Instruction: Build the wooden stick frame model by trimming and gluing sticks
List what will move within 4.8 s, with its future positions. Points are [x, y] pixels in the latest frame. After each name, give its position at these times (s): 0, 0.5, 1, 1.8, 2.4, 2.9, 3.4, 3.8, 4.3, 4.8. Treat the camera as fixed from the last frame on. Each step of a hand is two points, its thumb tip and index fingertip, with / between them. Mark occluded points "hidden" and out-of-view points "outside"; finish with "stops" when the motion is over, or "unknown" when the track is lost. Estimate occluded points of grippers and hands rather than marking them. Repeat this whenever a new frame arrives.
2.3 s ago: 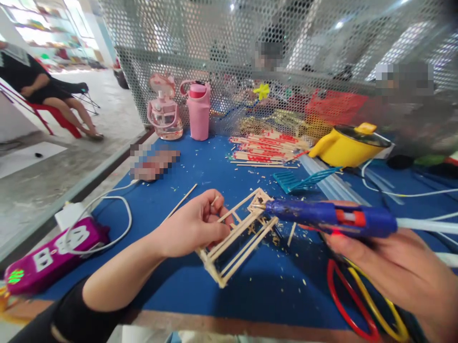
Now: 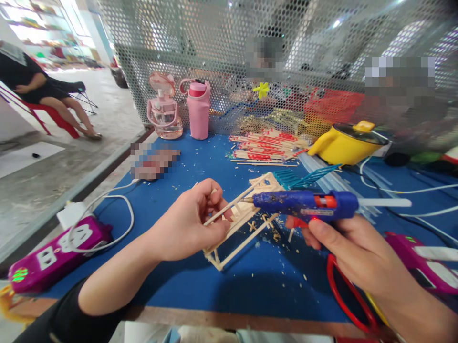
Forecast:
wooden stick frame model: [242, 219] [241, 214] [240, 215] [239, 215] [240, 215] [239, 213] [238, 213] [238, 212] [238, 213] [239, 199]
blue hot glue gun: hidden [330, 249] [301, 254] [320, 256] [338, 223] [318, 218] [319, 212] [321, 209] [321, 210] [327, 170]
left hand: [231, 224]/[215, 206] [226, 221]/[213, 206] [227, 219]/[214, 207] [227, 222]/[215, 210] [225, 224]/[216, 212] [226, 222]/[217, 213] [225, 221]/[218, 213] [225, 221]/[218, 214] [227, 222]/[217, 212] [228, 195]/[203, 193]

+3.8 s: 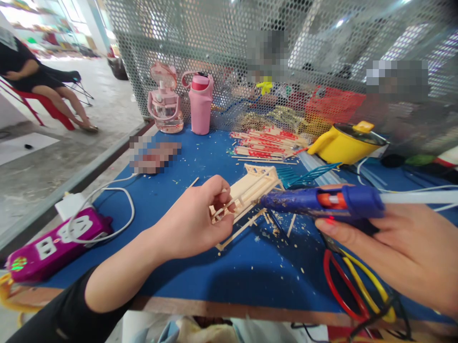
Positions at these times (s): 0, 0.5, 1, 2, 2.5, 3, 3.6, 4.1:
wooden stick frame model: [245, 204] [245, 204] [246, 191] [252, 197] [255, 206] [248, 209] [248, 209] [266, 208]
blue hot glue gun: [325, 203] [325, 204] [331, 166] [313, 174] [299, 174] hidden hidden hidden
teal wire stand: [303, 175] [303, 175] [303, 175] [309, 157] [311, 152] stops
left hand: [228, 214]/[222, 207] [230, 215]/[221, 205] [231, 188]/[206, 186] [235, 190]/[212, 190] [238, 192]/[221, 197] [230, 163]/[235, 159] [246, 164]/[234, 139] [250, 207]/[257, 198]
right hand: [320, 221]/[318, 227] [327, 222]/[319, 225] [327, 183]/[319, 179] [320, 182]/[311, 172] [314, 183]/[304, 169] [255, 166]/[241, 167] [270, 153]/[261, 140] [288, 184]/[283, 182]

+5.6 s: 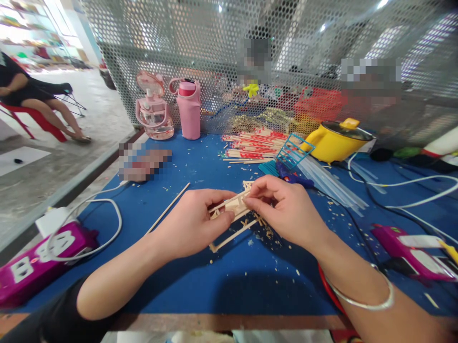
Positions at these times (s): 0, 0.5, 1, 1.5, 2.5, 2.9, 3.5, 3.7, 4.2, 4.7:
wooden stick frame model: [236, 214] [247, 190] [254, 189] [255, 193] [258, 194] [255, 196] [254, 196] [254, 195] [258, 194] [260, 190]
left hand: [230, 213]/[250, 201] [237, 200]/[234, 188] [257, 211]/[240, 208] [263, 215]/[243, 210] [249, 196]/[228, 178] [251, 195]/[227, 175] [246, 193]/[228, 174] [233, 191]/[225, 178] [245, 198]/[226, 178] [227, 186]/[223, 179]
right hand: [248, 199]/[250, 198] [288, 174]/[302, 159] [266, 189]/[262, 186] [329, 269]/[326, 247] [269, 195]/[266, 211] [267, 198]/[263, 212] [267, 200]/[262, 213] [269, 199]/[264, 212] [270, 200]/[266, 214] [275, 195]/[268, 208]

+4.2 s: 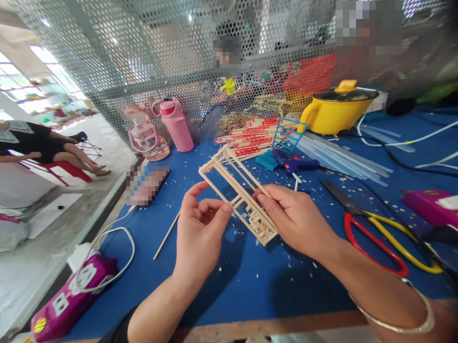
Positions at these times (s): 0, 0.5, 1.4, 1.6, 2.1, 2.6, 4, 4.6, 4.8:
wooden stick frame model: [240, 195] [243, 190] [222, 191] [230, 191] [228, 190] [224, 190] [227, 195] [227, 190] [228, 187]
blue hot glue gun: [293, 163] [293, 163] [293, 163] [289, 162] [293, 163] [307, 144] [282, 182] [299, 156] [291, 160]
left hand: [231, 201]/[210, 185] [211, 193]/[210, 186] [211, 197]/[217, 194] [222, 201]/[228, 197] [218, 200]/[215, 201] [207, 190]/[207, 185] [211, 195]/[208, 203] [207, 192]/[209, 187] [204, 189]/[208, 187]
right hand: [259, 197]/[261, 211] [264, 191]/[262, 205] [302, 171]/[293, 165] [306, 172]/[292, 160] [301, 168]/[296, 157] [292, 164]/[284, 159] [278, 196]/[276, 199] [314, 159]/[296, 151] [306, 162]/[290, 148]

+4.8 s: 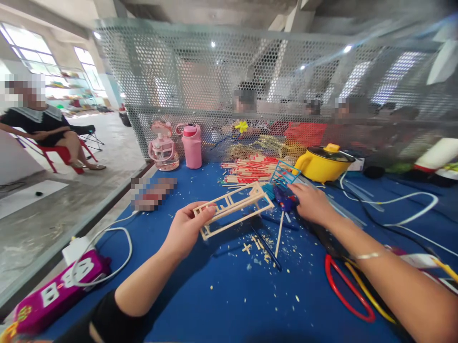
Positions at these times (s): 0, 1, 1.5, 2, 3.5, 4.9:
wooden stick frame model: [233, 210] [259, 214] [245, 224] [243, 225] [256, 218] [256, 222]
blue hot glue gun: [285, 197] [293, 203] stops
left hand: [215, 207]/[216, 206] [233, 209]/[229, 194] [238, 226]/[226, 199] [242, 228]/[226, 198] [242, 228]/[238, 215] [243, 229]/[242, 220]
right hand: [297, 202]/[286, 187] [258, 235]/[259, 207] [245, 244]/[247, 208] [243, 246]/[246, 211] [263, 220]/[255, 215] [258, 225]/[259, 231]

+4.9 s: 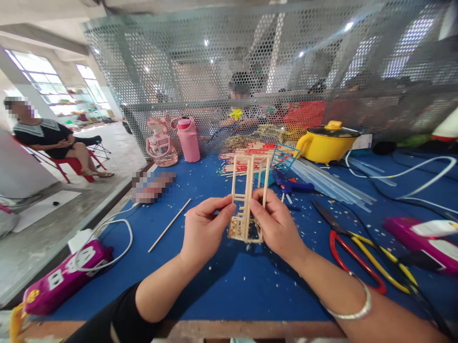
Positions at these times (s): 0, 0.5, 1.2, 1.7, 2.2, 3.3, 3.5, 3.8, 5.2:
wooden stick frame model: [248, 198] [241, 199] [221, 192] [224, 191] [229, 180] [238, 179] [230, 179] [216, 192] [224, 190]
left hand: [236, 206]/[235, 199] [216, 190]/[216, 174] [210, 199]/[208, 187] [203, 201]/[197, 184] [218, 207]/[210, 184] [148, 179]/[157, 188] [166, 201]/[164, 204] [168, 201]/[170, 186] [211, 195]/[210, 190]
right hand: [250, 200]/[252, 207] [245, 199]/[240, 198] [243, 203]/[247, 207] [248, 194]/[244, 181] [253, 176]/[254, 184] [261, 179]/[258, 182] [255, 181]/[250, 184] [237, 190]/[232, 189] [276, 232]/[284, 236]

